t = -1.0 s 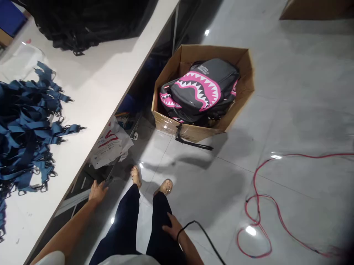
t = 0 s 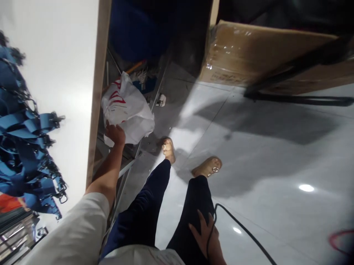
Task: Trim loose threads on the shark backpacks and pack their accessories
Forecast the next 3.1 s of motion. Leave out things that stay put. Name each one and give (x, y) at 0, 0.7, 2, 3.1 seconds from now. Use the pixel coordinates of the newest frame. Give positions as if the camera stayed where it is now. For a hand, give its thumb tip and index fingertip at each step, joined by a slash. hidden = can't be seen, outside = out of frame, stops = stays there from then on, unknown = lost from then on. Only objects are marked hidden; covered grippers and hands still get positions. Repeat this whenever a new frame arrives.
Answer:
white plastic bag with red print: (127, 110) (133, 106) (134, 116) (134, 116)
left hand: (120, 126)/(119, 126) (115, 110)/(109, 96) (189, 142)/(187, 132) (289, 81)/(267, 62)
right hand: (192, 222)/(199, 210) (192, 222)/(199, 210) (306, 200)/(303, 199) unknown

